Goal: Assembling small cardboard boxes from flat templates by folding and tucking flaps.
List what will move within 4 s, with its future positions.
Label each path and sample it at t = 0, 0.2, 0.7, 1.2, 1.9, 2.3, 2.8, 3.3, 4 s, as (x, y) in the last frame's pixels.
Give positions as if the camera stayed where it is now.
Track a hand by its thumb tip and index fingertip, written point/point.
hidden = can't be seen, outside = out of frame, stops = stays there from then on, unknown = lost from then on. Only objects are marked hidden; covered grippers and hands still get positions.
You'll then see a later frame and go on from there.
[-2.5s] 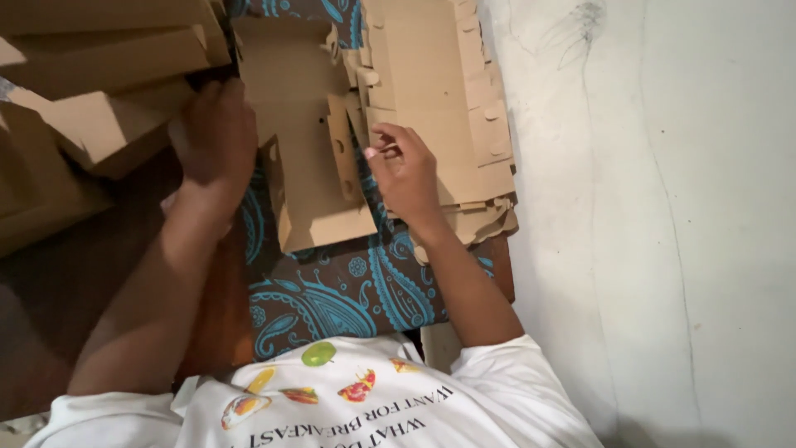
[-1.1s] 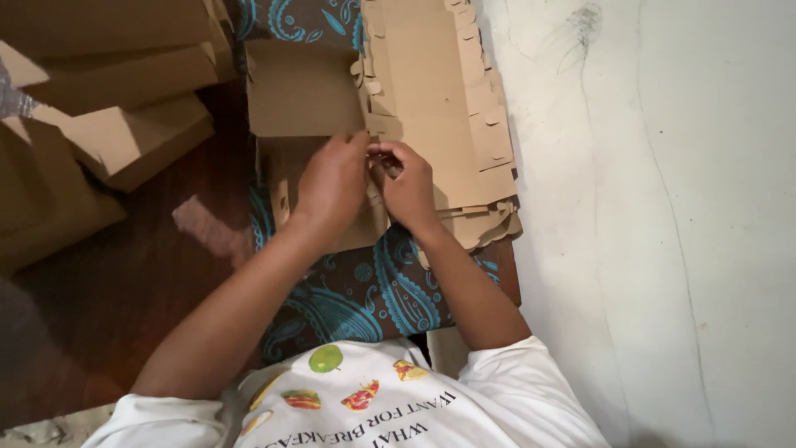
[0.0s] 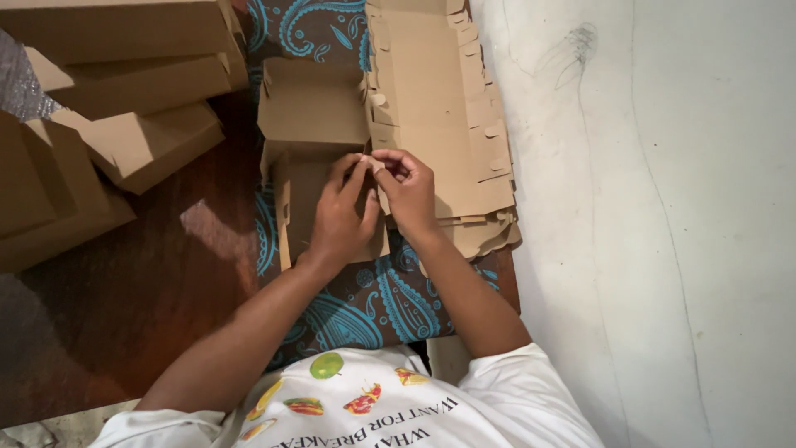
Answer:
left hand: (372, 192)/(367, 160) (373, 192)/(367, 159) (374, 192)/(370, 156) (371, 191)/(369, 155) (365, 203)/(365, 177) (270, 161)/(249, 160) (265, 150)/(250, 168) (255, 149)/(250, 154) (272, 170)/(284, 161)
right hand: (372, 168)/(371, 150) (372, 170)/(367, 153) (374, 165)/(377, 151) (372, 163)/(376, 153) (370, 169)/(375, 147) (340, 177)/(337, 159) (294, 184)/(303, 150) (297, 192)/(305, 197) (280, 188)/(277, 157)

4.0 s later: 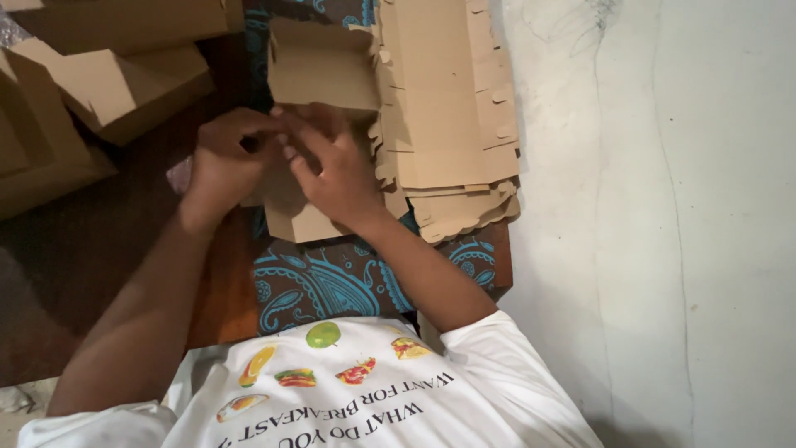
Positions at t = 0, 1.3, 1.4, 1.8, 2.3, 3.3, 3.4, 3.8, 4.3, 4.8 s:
small folded cardboard box: (323, 124) (327, 117) (328, 117) (332, 121) (330, 122) (315, 97) (310, 90) (316, 91) (311, 85) (316, 70)
left hand: (273, 129)/(285, 119) (267, 120)/(262, 111) (268, 120)/(262, 112) (274, 119)/(280, 113) (276, 125)/(275, 119) (270, 94)/(259, 101) (262, 89)/(246, 100) (376, 179)/(356, 165) (369, 171)/(349, 186) (371, 133)/(363, 124)
right hand: (283, 148)/(281, 113) (288, 147)/(283, 132) (286, 142)/(282, 131) (296, 136)/(298, 120) (287, 137)/(289, 119) (441, 98)/(437, 83) (425, 113)/(418, 100) (367, 131)/(371, 116) (381, 126)/(379, 124) (377, 122)/(373, 100)

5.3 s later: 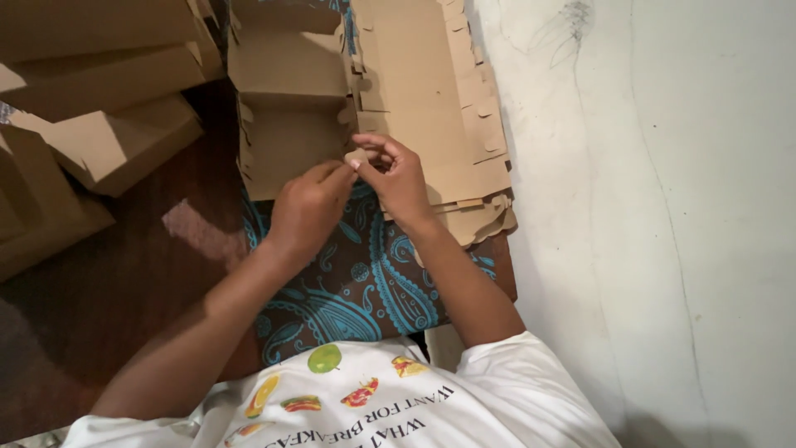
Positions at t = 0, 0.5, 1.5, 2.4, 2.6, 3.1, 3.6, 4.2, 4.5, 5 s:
left hand: (352, 179)/(354, 164) (354, 177)/(355, 159) (355, 172)/(355, 153) (315, 168)/(312, 155) (237, 160)/(234, 145) (273, 179)/(252, 182) (248, 169)/(254, 174) (257, 173)/(261, 185) (260, 173)/(265, 184) (266, 174)/(268, 184)
right hand: (349, 162)/(355, 133) (355, 162)/(354, 135) (369, 153)/(371, 133) (355, 161)/(349, 144) (366, 166)/(346, 156) (261, 213)/(271, 218) (291, 203)/(273, 194) (281, 188)/(285, 178) (286, 191)/(287, 183) (284, 195)/(279, 185)

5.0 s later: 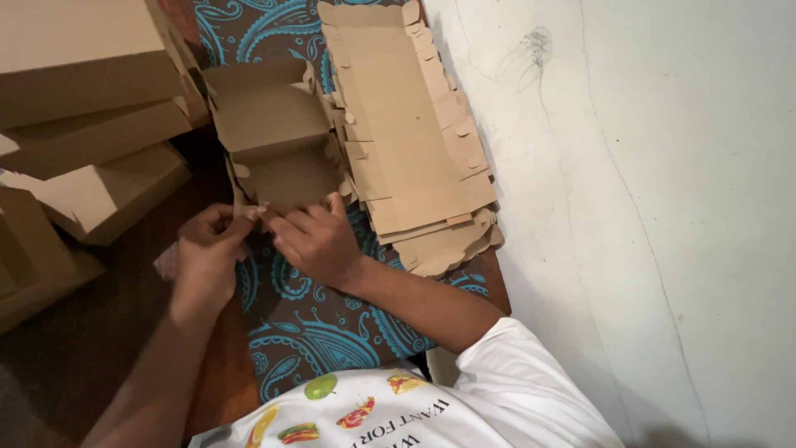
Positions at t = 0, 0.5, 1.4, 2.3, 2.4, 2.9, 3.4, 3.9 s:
small folded cardboard box: (276, 143) (276, 143) (274, 141) (275, 143) (274, 144) (276, 152) (289, 168) (297, 196)
left hand: (252, 209)/(255, 219) (253, 208)/(258, 219) (236, 220)/(240, 215) (252, 216)/(255, 221) (256, 218)/(253, 223) (247, 216)/(241, 220) (234, 165)/(210, 122) (250, 236)/(240, 173)
right hand: (270, 230)/(265, 220) (271, 229)/(265, 222) (270, 224)/(259, 208) (274, 232)/(256, 210) (275, 232)/(255, 214) (291, 196)/(292, 187) (340, 138)/(341, 96) (362, 213)/(331, 176)

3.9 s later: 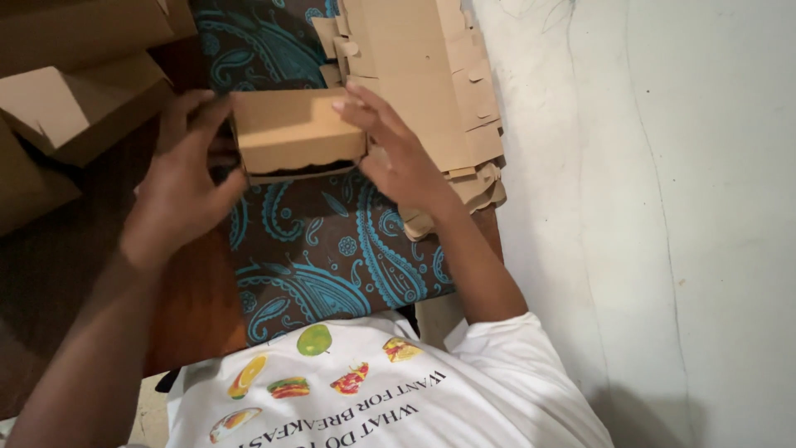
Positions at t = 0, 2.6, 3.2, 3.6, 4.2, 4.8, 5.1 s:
right hand: (367, 157)/(337, 111) (379, 187)/(357, 158) (385, 155)/(379, 140) (420, 132)/(414, 116) (217, 23)/outside outside outside

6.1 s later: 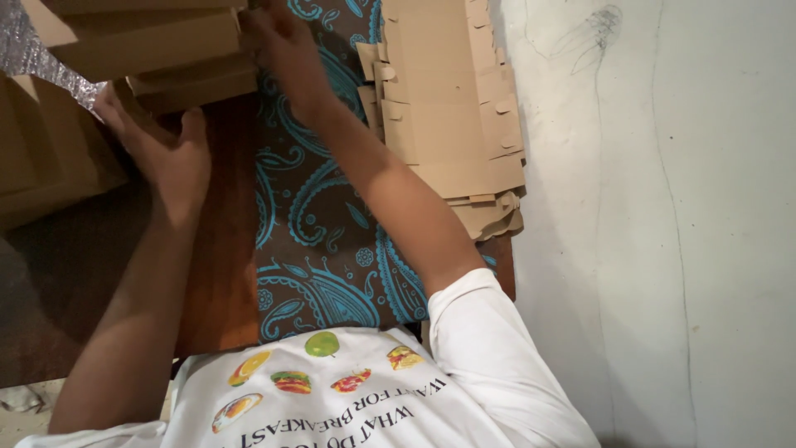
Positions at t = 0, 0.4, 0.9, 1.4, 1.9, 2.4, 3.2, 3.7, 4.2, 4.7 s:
flat cardboard box template: (445, 85) (445, 85) (445, 85) (445, 85) (445, 85) (445, 85) (456, 97) (346, 211) (341, 198) (343, 198)
stack of assembled cardboard boxes: (154, 42) (150, 43) (148, 48) (159, 49) (186, 55) stops
stack of assembled cardboard boxes: (44, 152) (44, 152) (33, 146) (10, 103) (33, 81) (116, 116) stops
left hand: (185, 114)/(131, 69) (246, 189)/(185, 138) (65, 209)/(28, 211) (58, 145)/(56, 146) (45, 150)/(27, 169) unknown
right hand: (245, 20)/(239, 17) (242, 18)/(249, 34) (246, 20)/outside (246, 24)/outside (263, 25)/outside (373, 121)/(397, 88) (543, 76)/(538, 85) (437, 129)/(432, 102) (392, 97)/(388, 94) (405, 100)/(382, 97)

